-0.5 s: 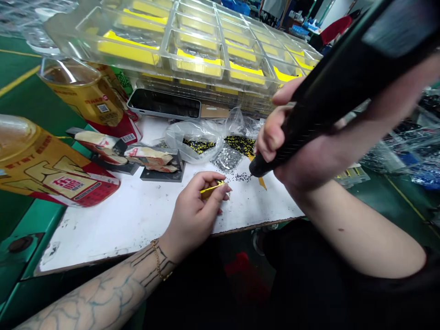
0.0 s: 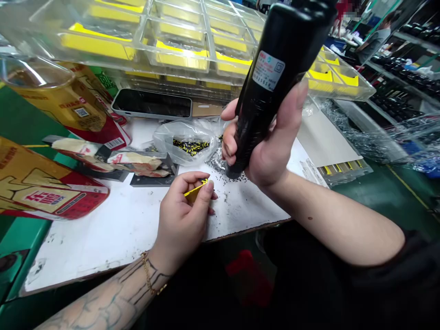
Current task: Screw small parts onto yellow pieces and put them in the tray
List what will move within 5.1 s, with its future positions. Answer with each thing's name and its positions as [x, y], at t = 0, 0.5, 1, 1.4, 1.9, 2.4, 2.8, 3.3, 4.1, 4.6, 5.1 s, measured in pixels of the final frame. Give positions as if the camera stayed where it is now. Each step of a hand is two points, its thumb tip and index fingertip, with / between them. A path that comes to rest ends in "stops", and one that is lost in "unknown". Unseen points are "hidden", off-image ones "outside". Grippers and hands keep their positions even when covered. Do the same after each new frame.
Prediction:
black electric screwdriver: [272, 82] [257, 92] [320, 89] [312, 88] [310, 87] [359, 93] [353, 97] [350, 99] [353, 69] [354, 71] [357, 70]
yellow plastic piece: [196, 191] [197, 190] [210, 195] [213, 198] [211, 197] [224, 206] stops
left hand: [214, 185]/[208, 177] [215, 185]/[210, 178] [233, 203]/[221, 178] [230, 205]/[223, 183] [231, 205]/[221, 180] [239, 208]/[240, 205] [239, 208]/[237, 210] [239, 208]/[241, 204] [239, 206]/[235, 216] [239, 206]/[236, 216] [239, 206]/[241, 209]
right hand: [311, 86]/[229, 122] [297, 86]/[219, 123] unknown

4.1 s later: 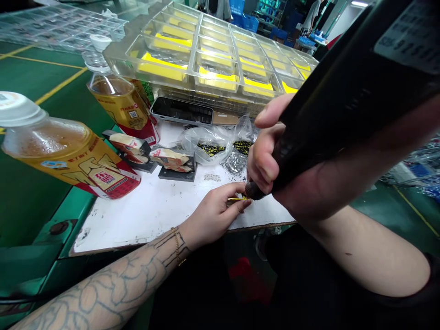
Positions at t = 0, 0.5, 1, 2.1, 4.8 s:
black electric screwdriver: [347, 101] [348, 102] [351, 101] outside outside
yellow plastic piece: [238, 199] [239, 198] [239, 199] [220, 184] hidden
left hand: [251, 200]/[246, 208] [250, 200]/[247, 209] [250, 200]/[251, 204] [225, 179]/[219, 186] [241, 189]/[232, 200]

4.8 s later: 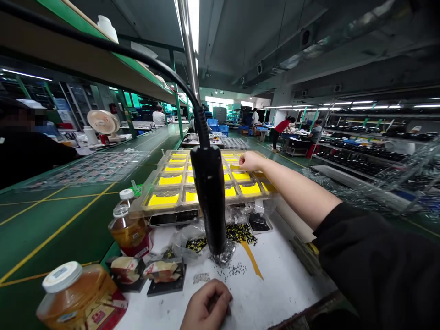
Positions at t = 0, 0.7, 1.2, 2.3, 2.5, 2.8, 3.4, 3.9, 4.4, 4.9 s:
yellow plastic piece: hidden [235, 298] [229, 295] [224, 296] [225, 296] [229, 301] [218, 295] [222, 297] [224, 303] [225, 304]
small black and yellow part: hidden hidden hidden [259, 243] [258, 248] [257, 249] [233, 287] [236, 296] [228, 284] [228, 287]
left hand: [231, 290]/[228, 307] [242, 309]/[238, 294] [238, 306]/[244, 295] [235, 297]/[229, 295] [237, 298]/[231, 298] [239, 303]/[235, 303] [234, 295]/[223, 289] [237, 300]/[228, 290] [239, 310]/[235, 275] [238, 311]/[236, 276]
right hand: [238, 166]/[239, 162] [242, 289]/[242, 282] [235, 298]/[230, 293] [263, 245]/[258, 245] [262, 250]/[259, 250] [259, 250]/[260, 253] [235, 287]/[237, 298] [236, 296]/[238, 297] [228, 284]/[230, 289] [229, 286]/[229, 293]

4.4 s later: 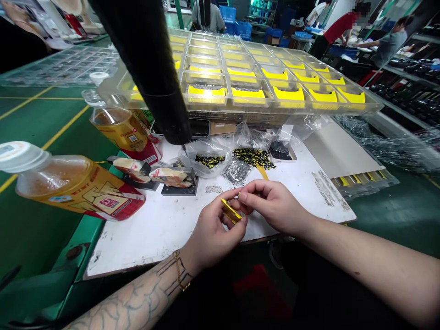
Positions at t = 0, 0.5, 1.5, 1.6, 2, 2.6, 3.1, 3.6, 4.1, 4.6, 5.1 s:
yellow plastic piece: [231, 211] [232, 212] [233, 213] [233, 213] [238, 217] [233, 213] [229, 204] [227, 197] [232, 197] [235, 199] [228, 196]
left hand: [247, 219]/[245, 191] [246, 219]/[246, 192] [246, 220]/[249, 192] [246, 222]/[247, 191] [246, 228]/[247, 189] [246, 226]/[243, 186] [237, 215]/[243, 184] [234, 200]/[237, 189] [238, 203]/[241, 188] [240, 207]/[244, 189] [235, 202]/[238, 190]
right hand: [238, 198]/[240, 202] [239, 199]/[238, 205] [239, 200]/[237, 205] [239, 200]/[237, 206] [240, 202]/[240, 210] [239, 207]/[239, 216] [241, 194]/[242, 207] [240, 197]/[241, 207] [248, 198]/[246, 203] [246, 198]/[246, 203] [244, 199]/[241, 207]

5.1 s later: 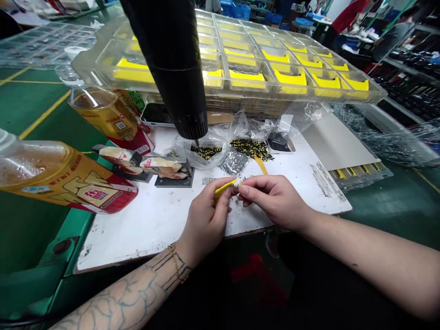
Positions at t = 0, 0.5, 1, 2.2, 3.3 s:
yellow plastic piece: [225, 187] [228, 193] [228, 197] stops
small black and yellow part: [237, 186] [240, 191] [241, 195] stops
left hand: [232, 193]/[235, 181] [237, 199]/[238, 193] [238, 204]/[238, 197] [240, 208]/[238, 202] [239, 206]/[236, 200]
right hand: [241, 190]/[238, 198] [243, 196]/[246, 209] [244, 199]/[242, 209] [243, 200]/[243, 213] [243, 199]/[240, 212]

